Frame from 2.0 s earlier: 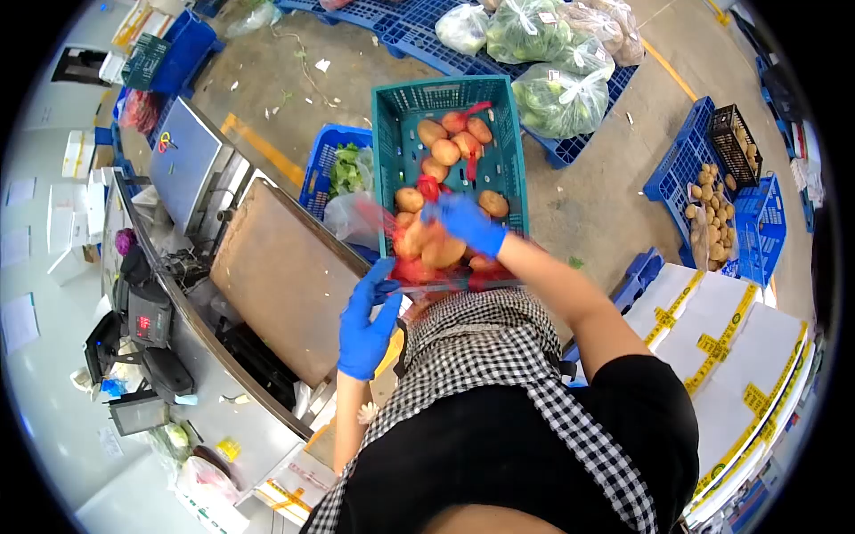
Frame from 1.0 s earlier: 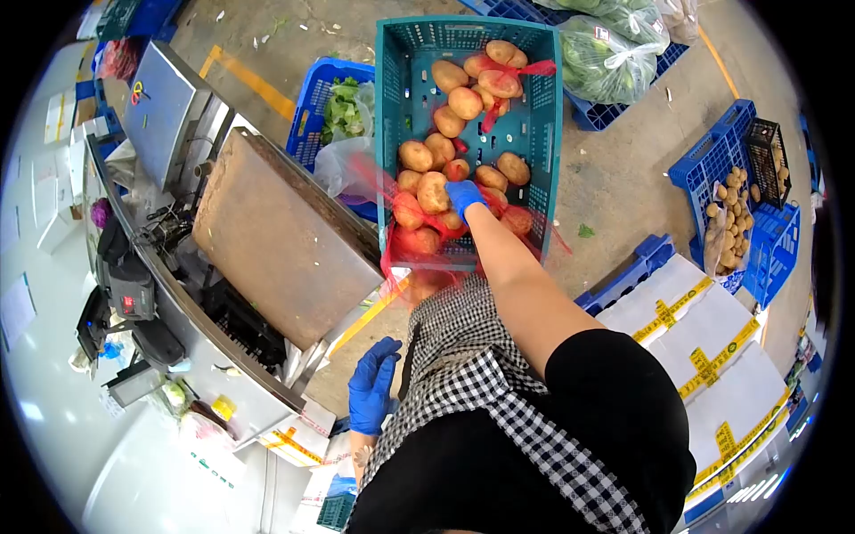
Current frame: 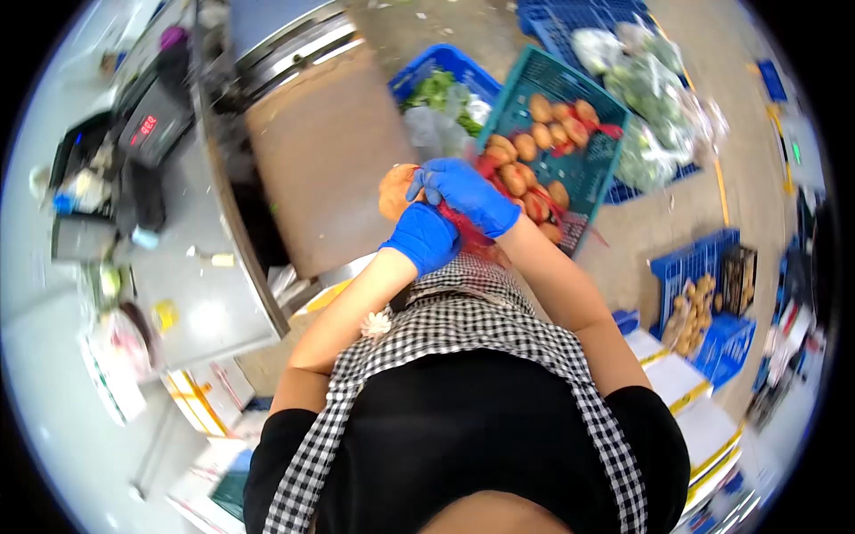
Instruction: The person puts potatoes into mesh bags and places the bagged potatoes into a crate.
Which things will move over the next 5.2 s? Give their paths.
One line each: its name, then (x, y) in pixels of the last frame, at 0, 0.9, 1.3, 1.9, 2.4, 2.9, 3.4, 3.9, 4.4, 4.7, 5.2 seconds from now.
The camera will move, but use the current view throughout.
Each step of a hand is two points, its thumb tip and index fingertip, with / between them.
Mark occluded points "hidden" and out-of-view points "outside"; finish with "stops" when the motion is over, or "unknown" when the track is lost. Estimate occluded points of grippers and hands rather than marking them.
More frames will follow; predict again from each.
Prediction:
red mesh bag of potatoes: (399, 191) (360, 181) (363, 174) (427, 231) (405, 191) (450, 201) (482, 203) (462, 182) (482, 245) (505, 201) (521, 197)
left hand: (460, 237)/(458, 222) (375, 251)/(378, 245) (354, 183)/(350, 174) (390, 229)/(394, 246) (382, 192)/(413, 193) (448, 179)/(455, 192) (454, 148)/(463, 187) (508, 215)/(505, 241) (557, 238)/(552, 252) (547, 223)/(540, 233) (525, 162)/(519, 133)
right hand: (424, 181)/(417, 193) (399, 232)/(401, 226) (343, 216)/(347, 211) (416, 202)/(424, 201) (420, 218)/(433, 211) (463, 204)/(470, 199) (467, 221)/(459, 216) (465, 217)/(469, 211) (498, 215)/(502, 208) (515, 224)/(519, 212) (552, 159)/(549, 161)

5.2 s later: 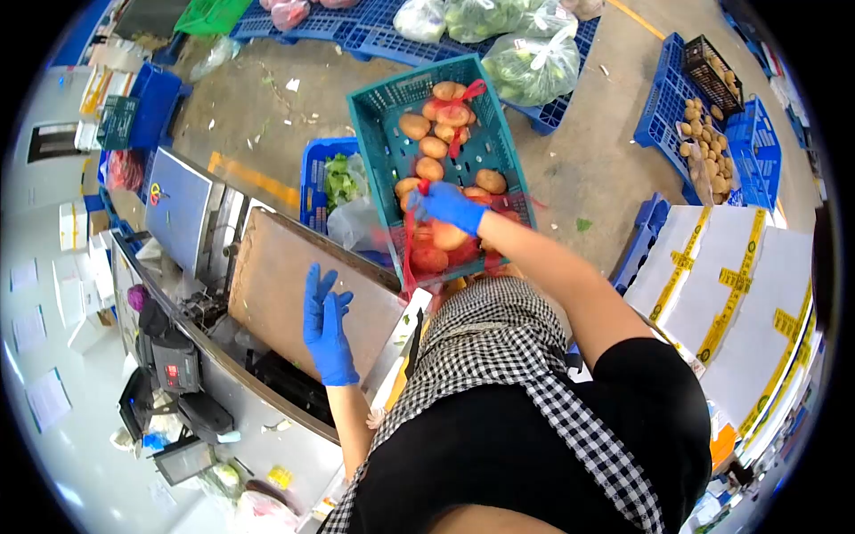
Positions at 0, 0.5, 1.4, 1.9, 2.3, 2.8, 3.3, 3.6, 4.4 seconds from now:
red mesh bag of potatoes: (445, 228) (419, 117) (419, 109) stops
red mesh bag of potatoes: hidden hidden (401, 203) (315, 336) (319, 341) (318, 343) (325, 328) (310, 344) (360, 360)
left hand: (334, 296)/(319, 272) (401, 329)/(409, 326) (373, 360)/(378, 352) (339, 414)/(339, 403) (344, 427)/(343, 419) (358, 404)/(346, 385) (364, 386)/(364, 377) (364, 339)/(359, 325) (334, 362)/(347, 367)
right hand: (413, 202)/(413, 206) (428, 107)/(423, 110) (376, 229)/(379, 236) (327, 335)/(335, 333) (333, 359)/(337, 349) (378, 354)/(375, 332) (355, 349)/(356, 335) (318, 378)/(320, 373) (337, 341)/(347, 338)

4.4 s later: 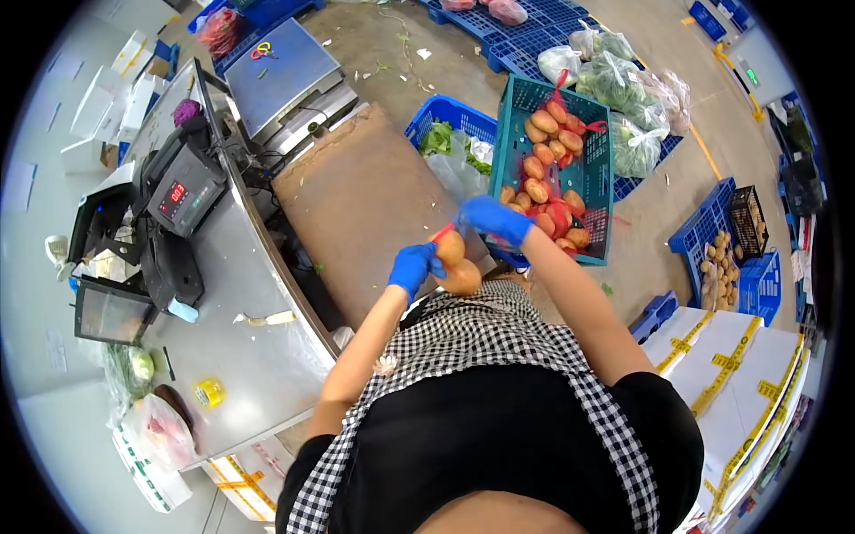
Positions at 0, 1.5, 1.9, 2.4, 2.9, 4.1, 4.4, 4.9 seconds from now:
red mesh bag of potatoes: (456, 262) (537, 215) (568, 196) (546, 140) (547, 148) stops
left hand: (434, 248)/(440, 262) (553, 152)/(551, 185) (595, 154)/(589, 160) (547, 202)/(530, 189) (560, 215)/(551, 208) (548, 262)/(545, 256) (547, 257)/(543, 251) (554, 261)/(546, 250)
right hand: (456, 224)/(462, 230) (529, 206)/(529, 191) (555, 184)/(556, 177) (552, 128)/(551, 130) (546, 169)/(540, 173) (542, 197)/(540, 178) (543, 194)/(534, 178) (570, 219)/(573, 213)

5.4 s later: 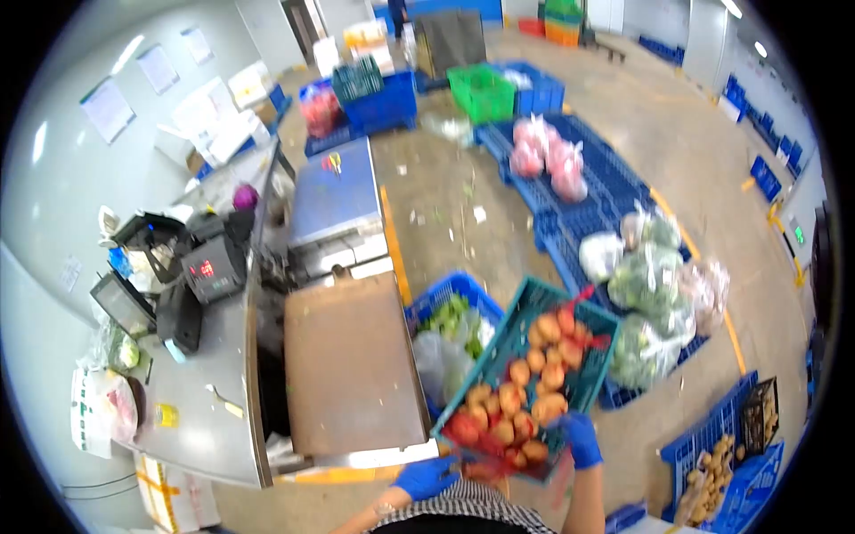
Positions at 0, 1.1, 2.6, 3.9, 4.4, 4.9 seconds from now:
red mesh bag of potatoes: (549, 409) (337, 414) (362, 413) (351, 407) (336, 422) (324, 409)
left hand: (456, 477)/(455, 460) (311, 460)/(312, 450) (349, 410)/(352, 413) (375, 410)/(381, 405) (318, 401)/(336, 402) (306, 392)/(336, 398)
right hand: (559, 422)/(552, 427) (367, 443)/(374, 440) (352, 411)/(367, 390) (352, 410)/(359, 411) (349, 418)/(356, 419) (341, 429)/(352, 424)

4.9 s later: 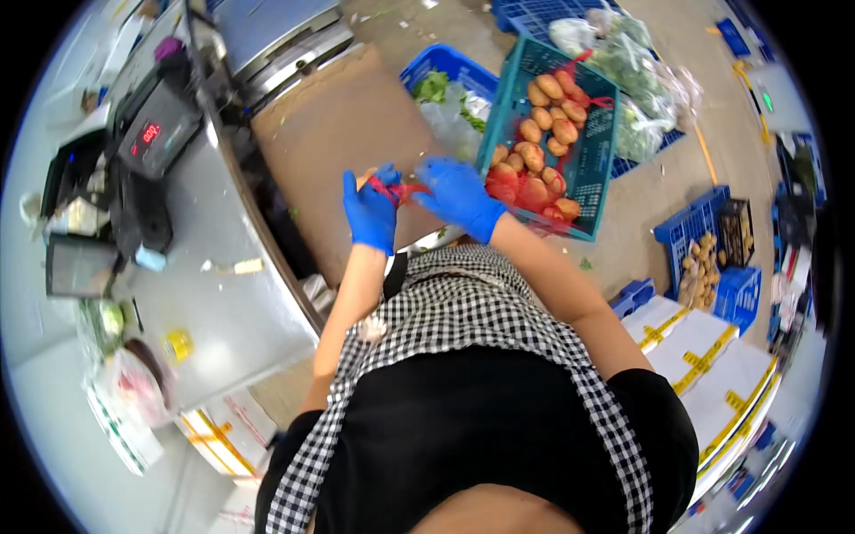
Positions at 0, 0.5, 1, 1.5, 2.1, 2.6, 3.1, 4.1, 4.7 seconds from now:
red mesh bag of potatoes: (379, 184) (459, 180) (533, 171) (563, 147) (572, 194) (537, 107) (526, 103) stops
red mesh bag of potatoes: hidden hidden hidden hidden hidden hidden (569, 129) (583, 159) (384, 171)
left hand: (348, 173)/(388, 165) (497, 170)/(506, 178) (551, 160)/(555, 177) (562, 124)/(574, 142) (647, 142)/(646, 174) (563, 191)/(556, 181) (546, 230)/(540, 221) (504, 226)/(493, 212) (409, 256)/(397, 252)
right hand: (416, 197)/(424, 188) (491, 194)/(500, 183) (562, 189)/(555, 185) (577, 172)/(571, 174) (575, 189)/(579, 184) (543, 88)/(537, 97) (565, 135)/(570, 123) (607, 126)/(597, 126) (426, 93)/(410, 100)

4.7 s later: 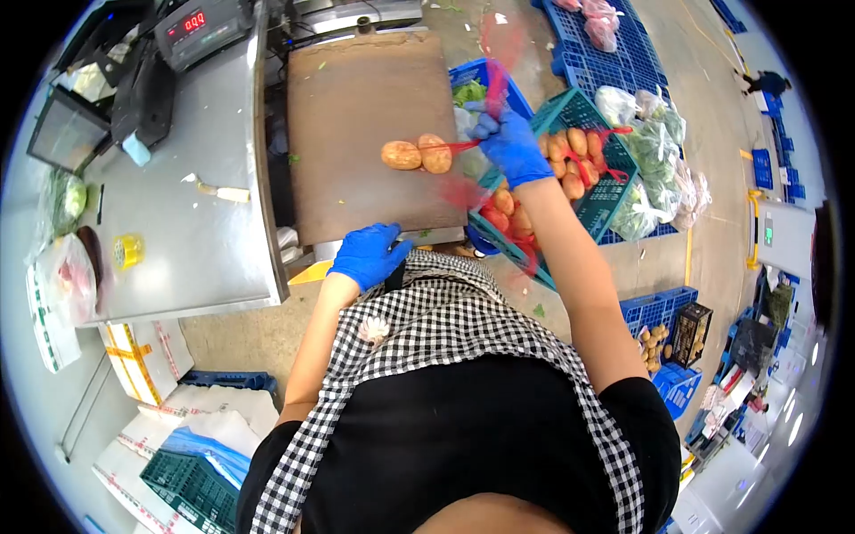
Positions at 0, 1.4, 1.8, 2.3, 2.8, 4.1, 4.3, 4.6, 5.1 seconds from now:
red mesh bag of potatoes: (417, 155) (412, 156) (429, 138) (399, 179) (400, 166) (443, 214) (465, 220) (456, 179) (504, 191)
left hand: (409, 244)/(397, 236) (425, 158)/(422, 168) (408, 126)/(428, 133) (382, 166)/(397, 174) (371, 163)/(388, 163) (462, 191)/(436, 193) (457, 182)/(447, 204) (445, 168)/(464, 185) (510, 195)/(523, 214)
right hand: (489, 103)/(472, 102) (417, 206)/(413, 191) (440, 206)/(424, 211) (471, 244)/(461, 247) (453, 250)/(446, 255) (497, 139)/(481, 142) (488, 177)/(481, 187) (468, 225)/(463, 226) (497, 215)/(499, 211)

